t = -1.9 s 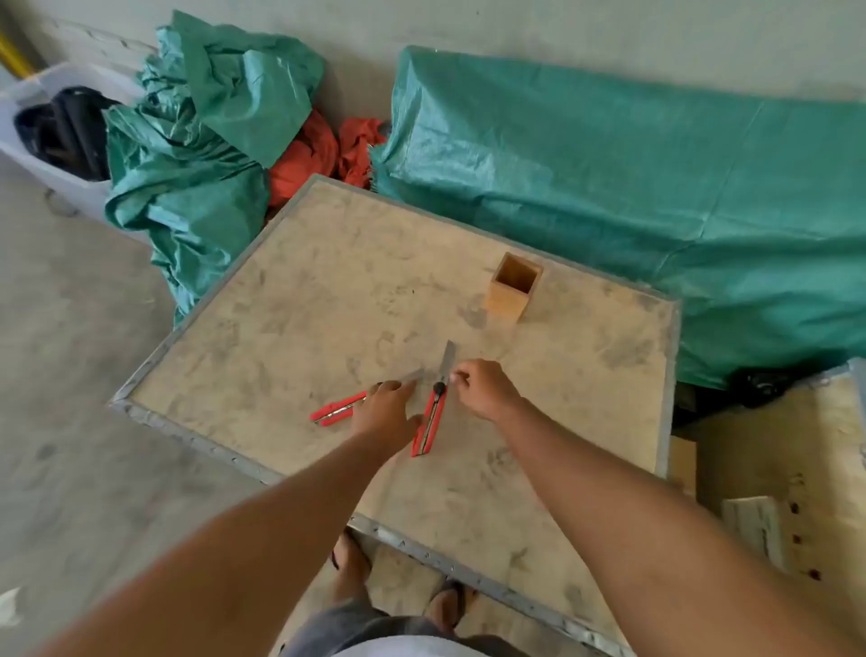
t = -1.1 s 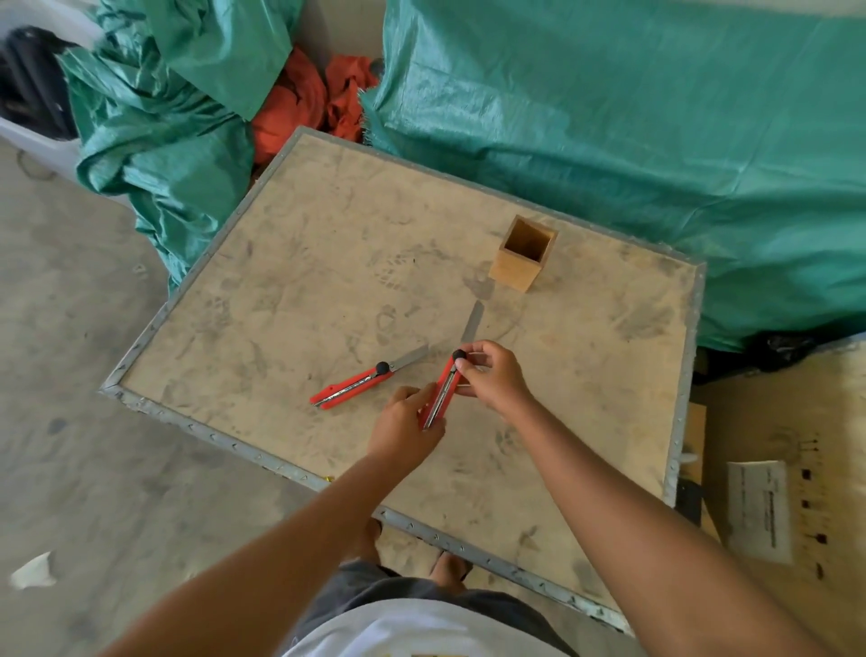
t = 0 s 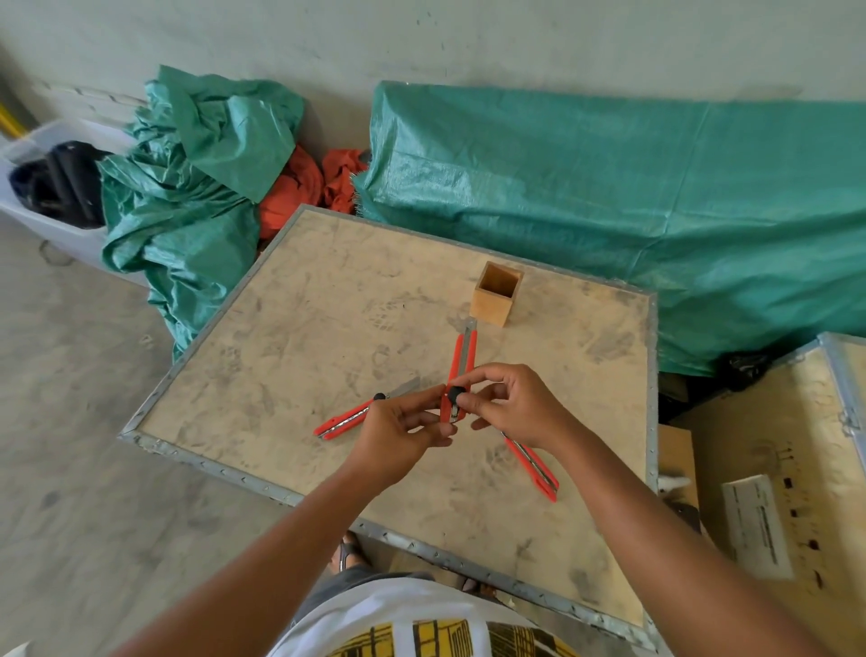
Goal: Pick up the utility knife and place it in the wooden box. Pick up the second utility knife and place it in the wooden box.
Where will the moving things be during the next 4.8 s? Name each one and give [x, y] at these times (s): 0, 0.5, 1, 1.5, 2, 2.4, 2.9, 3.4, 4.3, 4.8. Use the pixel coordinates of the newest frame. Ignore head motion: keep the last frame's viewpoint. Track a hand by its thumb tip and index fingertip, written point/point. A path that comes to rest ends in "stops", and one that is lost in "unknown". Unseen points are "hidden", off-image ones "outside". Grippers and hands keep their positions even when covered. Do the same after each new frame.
red utility knife: [460, 373] [461, 369] [491, 348] [526, 264] [518, 268] [511, 280] stops
red utility knife: [349, 419] [349, 419] [349, 419] [349, 419] [349, 419] [349, 419] [349, 419] [349, 414] [439, 369] [518, 342]
left hand: [449, 431]/[452, 388] [449, 432]/[449, 389] [467, 412]/[474, 366] [494, 302]/[502, 271] [484, 292]/[481, 274] [485, 289]/[482, 277] [387, 362]/[381, 352] [336, 433]/[341, 418] [414, 403]/[428, 374] [501, 386]/[505, 357]
right hand: [458, 399]/[452, 385] [449, 401]/[461, 386] [493, 352]/[495, 342] [532, 269]/[529, 254] [520, 273]/[516, 262] [519, 283]/[518, 265] [429, 366]/[429, 358] [373, 411]/[383, 396] [464, 344]/[462, 331] [518, 370]/[509, 355]

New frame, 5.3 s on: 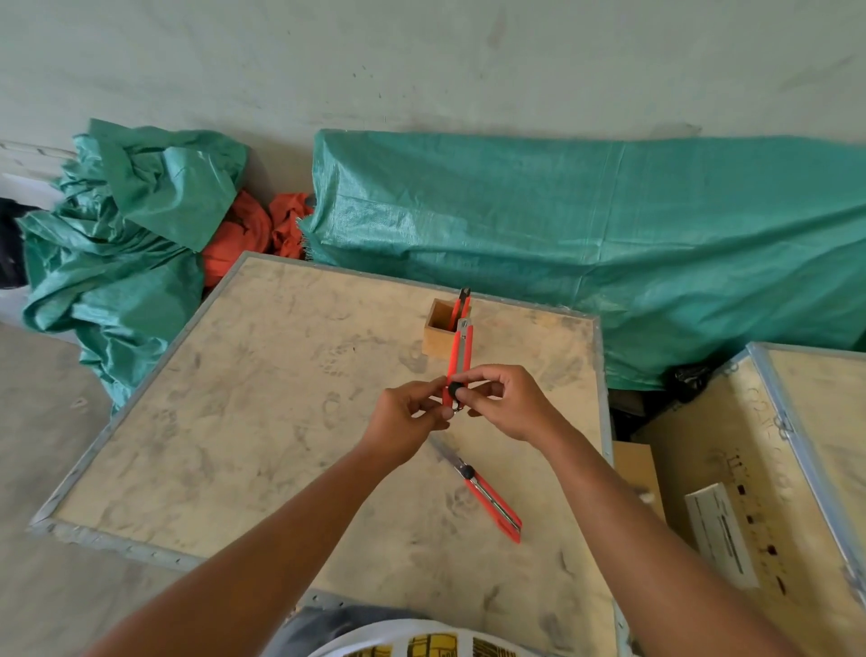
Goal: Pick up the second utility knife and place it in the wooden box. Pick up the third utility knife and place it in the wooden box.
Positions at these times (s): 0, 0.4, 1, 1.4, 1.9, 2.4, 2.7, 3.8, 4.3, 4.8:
red utility knife: [460, 363] [459, 346] [462, 293] [449, 300] [442, 308] stops
red utility knife: [490, 501] [490, 501] [490, 501] [490, 501] [490, 501] [490, 501] [490, 502] [467, 412] [446, 376] [446, 350]
left hand: [448, 413]/[448, 380] [447, 397]/[449, 364] [449, 338]/[447, 310] [436, 331]/[432, 314] [435, 330]/[425, 314] [444, 432]/[442, 420] [446, 459]/[443, 442] [453, 454]/[452, 405] [427, 429]/[432, 385] [431, 411]/[431, 372]
right hand: [458, 394]/[453, 378] [455, 380]/[455, 366] [466, 307]/[461, 289] [456, 314]/[446, 301] [465, 322]/[455, 311] [478, 435]/[470, 426] [471, 484]/[465, 468] [478, 381]/[481, 369] [458, 350]/[455, 339] [448, 384]/[441, 370]

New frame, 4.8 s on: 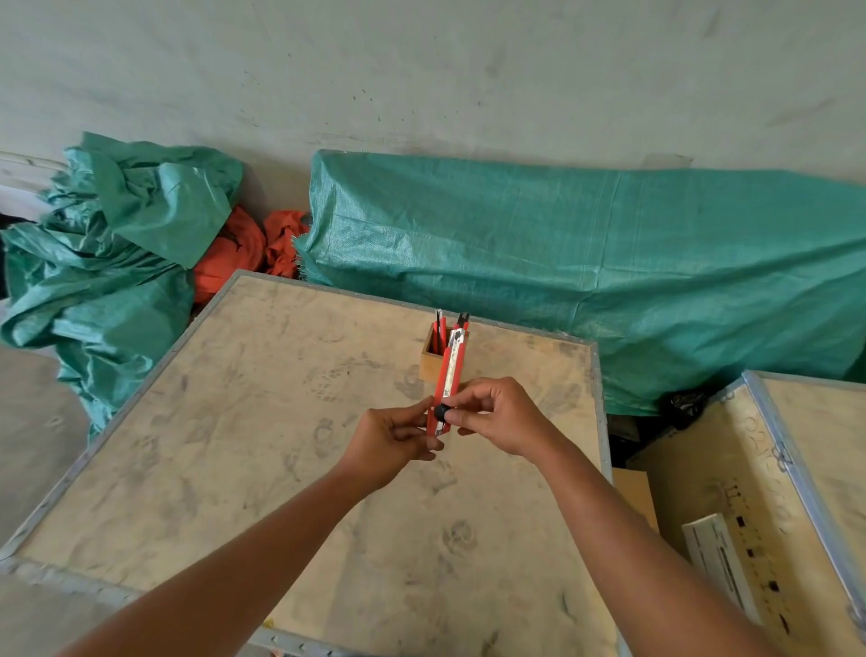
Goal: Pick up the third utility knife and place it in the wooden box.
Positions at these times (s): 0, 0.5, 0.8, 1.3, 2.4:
red utility knife: [448, 381] [451, 380] [453, 376] [455, 369] [459, 332]
left hand: [432, 446]/[432, 404] [437, 441]/[439, 401] [437, 437]/[441, 396] [439, 427]/[443, 383] [440, 356]/[436, 337]
right hand: [450, 417]/[443, 402] [447, 413]/[442, 391] [443, 409]/[450, 390] [458, 374]/[458, 363] [464, 348]/[460, 333]

